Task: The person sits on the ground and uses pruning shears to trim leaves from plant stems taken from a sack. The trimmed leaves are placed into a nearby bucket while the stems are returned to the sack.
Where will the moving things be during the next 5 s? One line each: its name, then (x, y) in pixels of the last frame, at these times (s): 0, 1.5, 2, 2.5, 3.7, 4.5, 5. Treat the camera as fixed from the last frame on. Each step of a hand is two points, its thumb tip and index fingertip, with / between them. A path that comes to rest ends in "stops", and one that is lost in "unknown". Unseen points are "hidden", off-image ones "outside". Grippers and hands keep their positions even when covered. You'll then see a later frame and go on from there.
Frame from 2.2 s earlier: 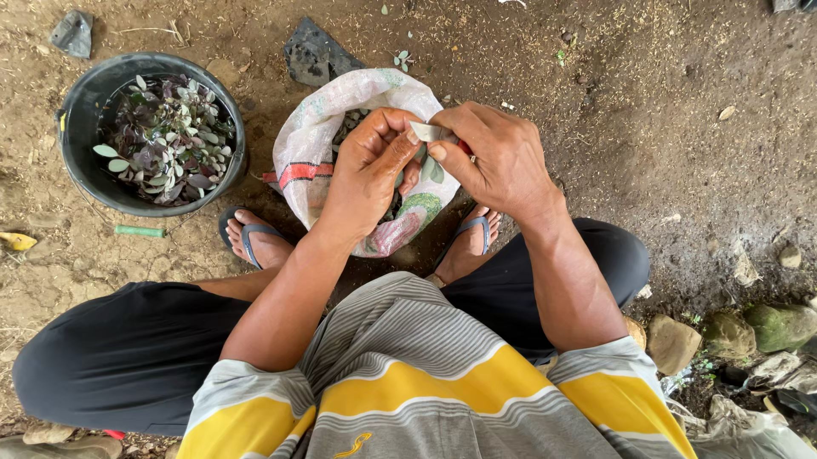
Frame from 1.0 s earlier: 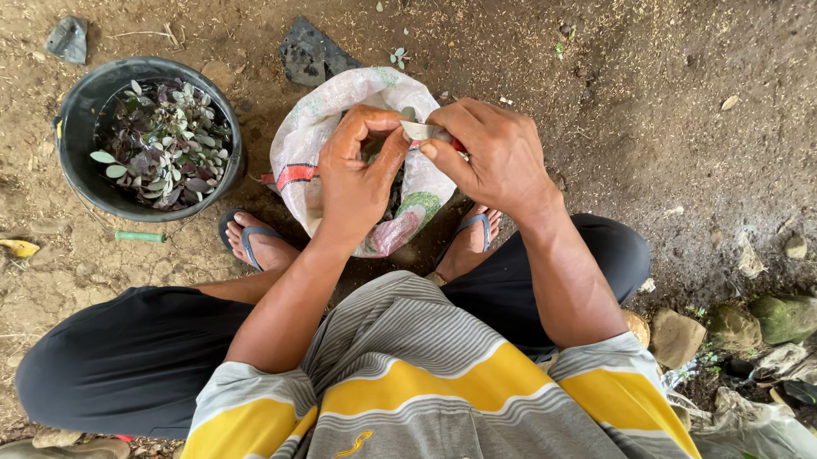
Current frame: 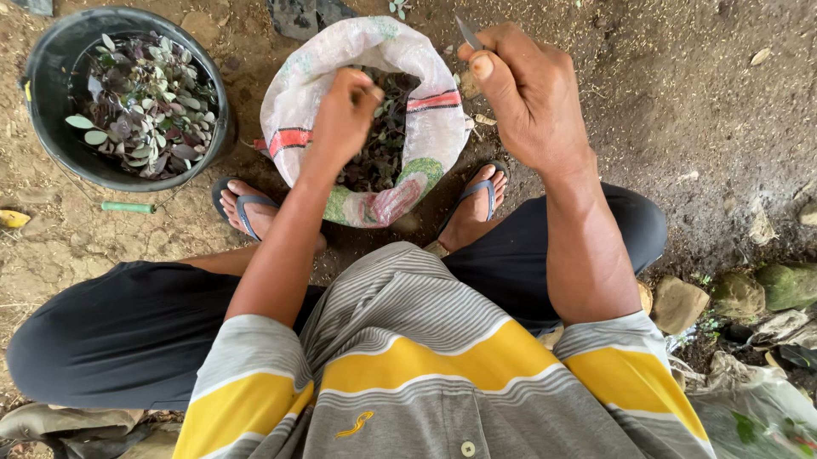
red-handled utility knife: (474, 41) (466, 35) (458, 50) (446, 45) (451, 96) (516, 82) (495, 89)
bunch of leafy sprigs: hidden (377, 128) (372, 122) (367, 116) (393, 136) (393, 139) (398, 104)
left hand: (380, 90)/(368, 80) (376, 111)/(376, 111) (401, 93)/(402, 78) (377, 93)/(377, 99) (411, 91)/(412, 91) (406, 97)/(413, 98) (435, 106)/(425, 84)
right hand: (485, 67)/(471, 57) (474, 54)/(465, 52) (460, 66)/(459, 60) (448, 61)/(450, 58) (426, 102)/(443, 87) (458, 91)/(462, 61) (442, 89)/(438, 80)

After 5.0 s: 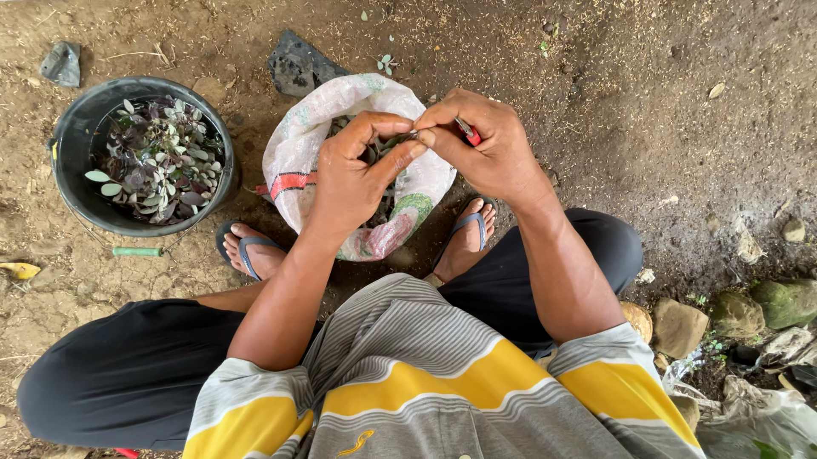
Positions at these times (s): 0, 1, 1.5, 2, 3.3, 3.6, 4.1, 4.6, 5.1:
red-handled utility knife: (468, 131) (441, 143) (496, 107) (470, 117) (468, 95) (461, 98) (431, 120) (417, 133) (422, 139)
bunch of leafy sprigs: (387, 147) (389, 170) (348, 122) hidden (333, 140) (332, 138) (346, 132) (379, 157) (383, 166)
left hand: (419, 148)/(409, 130) (408, 144)/(420, 144) (374, 122)/(367, 112) (376, 147)/(376, 129) (339, 137)/(348, 127) (342, 124)/(346, 126) (347, 113)/(347, 113) (385, 132)/(388, 130) (392, 141)/(398, 134)
right hand: (424, 133)/(420, 126) (429, 141)/(419, 119) (475, 96)/(465, 80) (448, 116)/(449, 91) (431, 93)/(432, 96) (426, 100)/(426, 102) (408, 117)/(413, 113) (411, 134)/(406, 114) (412, 132)/(408, 112)

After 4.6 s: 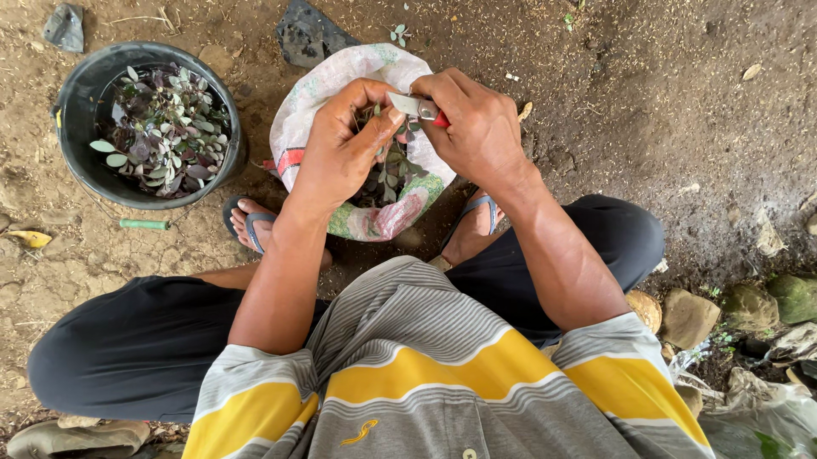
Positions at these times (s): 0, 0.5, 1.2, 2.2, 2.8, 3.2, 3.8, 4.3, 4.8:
red-handled utility knife: (430, 112) (435, 120) (441, 109) (427, 114) (508, 67) (471, 89) (463, 95) (479, 82) (437, 121)
bunch of leafy sprigs: (389, 138) (394, 147) (375, 128) (373, 117) (412, 87) (393, 101) (391, 103) (380, 121) (388, 151)
left hand: (397, 111)/(400, 108) (403, 121)/(410, 113) (385, 109)/(393, 109) (393, 113)/(390, 107) (390, 106)/(378, 90) (379, 97)/(376, 89) (382, 94)/(375, 81) (376, 101)/(376, 100) (402, 122)/(405, 114)
right hand: (423, 114)/(419, 91) (425, 111)/(421, 90) (426, 104)/(424, 94) (429, 110)/(425, 89) (467, 59)/(463, 52) (430, 89)/(425, 84) (422, 94)/(419, 89) (453, 77)/(446, 54) (405, 139)/(423, 109)

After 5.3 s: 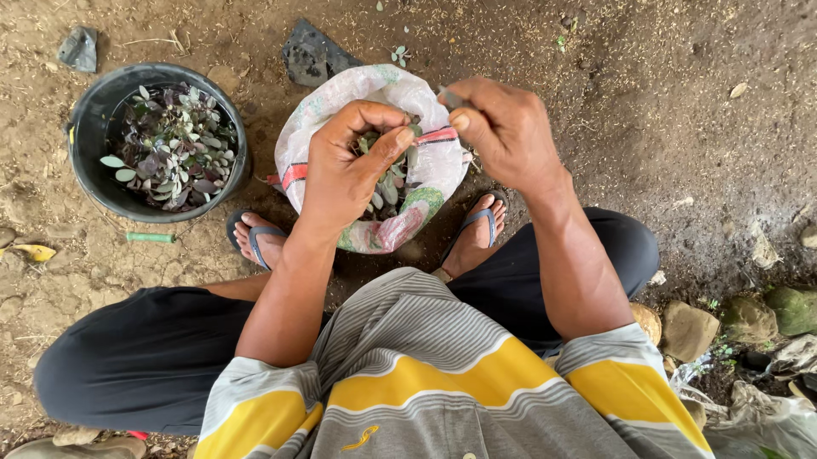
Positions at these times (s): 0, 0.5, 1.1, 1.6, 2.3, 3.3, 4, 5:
red-handled utility knife: (454, 101) (436, 135) (439, 134) (485, 91) (459, 111) (504, 82) (522, 69) (583, 39)
bunch of leafy sprigs: (387, 166) (388, 159) (389, 169) (343, 120) hidden (388, 80) (395, 79) (376, 76)
left hand: (405, 137)/(401, 128) (402, 137)/(406, 128) (401, 137)/(412, 141) (367, 126)/(355, 117) (357, 170)/(338, 157) (355, 111)/(346, 107) (359, 118)/(352, 107) (341, 118)/(333, 110)
right hand: (451, 116)/(449, 99) (408, 158)/(418, 117) (417, 151)/(423, 119) (474, 107)/(460, 84) (429, 121)/(436, 100) (473, 72)/(477, 49) (483, 62)/(476, 58) (577, 27)/outside

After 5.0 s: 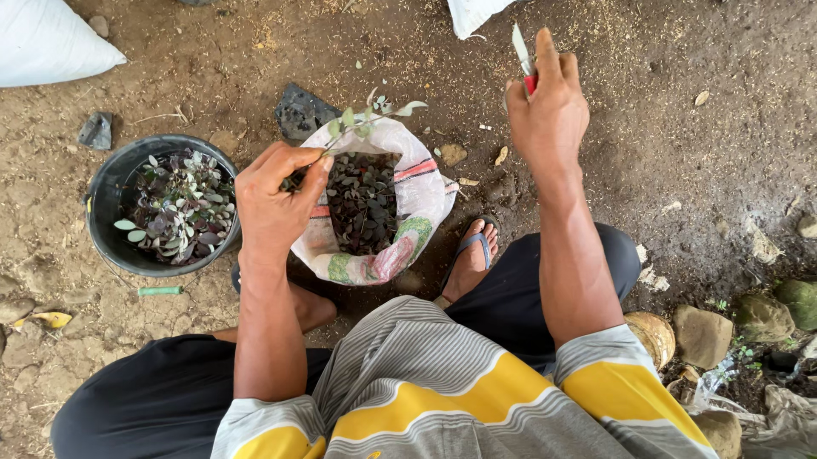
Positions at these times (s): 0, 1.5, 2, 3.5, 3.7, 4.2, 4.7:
red-handled utility knife: (530, 79) hidden (399, 168) (409, 167) (404, 172) (395, 163) (411, 134)
bunch of leafy sprigs: (354, 125) (355, 183) (364, 194) (366, 206) (364, 211) (358, 227) (329, 181)
left hand: (325, 163)/(317, 157) (359, 166)/(358, 148) (375, 174)/(374, 178) (376, 174)/(381, 170) (376, 180)/(384, 171) (379, 186)/(389, 187) (356, 183)/(345, 182)
right hand: (524, 69)/(547, 18) (419, 133)/(407, 136) (378, 177)/(392, 157) (388, 180)/(394, 152) (384, 193)/(393, 158) (397, 171)/(401, 155) (425, 151)/(410, 140)

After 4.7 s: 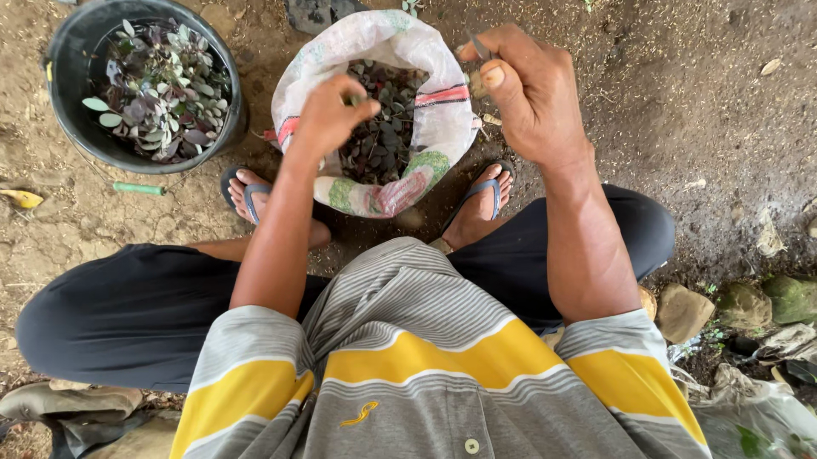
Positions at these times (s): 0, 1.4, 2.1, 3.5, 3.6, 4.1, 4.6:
red-handled utility knife: (483, 51) (467, 73) (479, 54) (444, 92) (445, 94) (461, 60) (441, 96)
bunch of leafy sprigs: (351, 99) (251, 56) (367, 65) (397, 145) (399, 145) (402, 154) (383, 116)
left hand: (382, 107)/(368, 104) (270, 57)/(268, 70) (360, 70)/(351, 74) (409, 91)/(416, 87) (410, 97)/(419, 93) (404, 106)/(412, 111) (405, 91)/(406, 83)
right hand: (500, 77)/(473, 60) (441, 78)/(446, 74) (438, 50)/(437, 66) (422, 103)/(440, 82) (421, 105)/(439, 83) (464, 65)/(459, 66) (415, 107)/(446, 91)

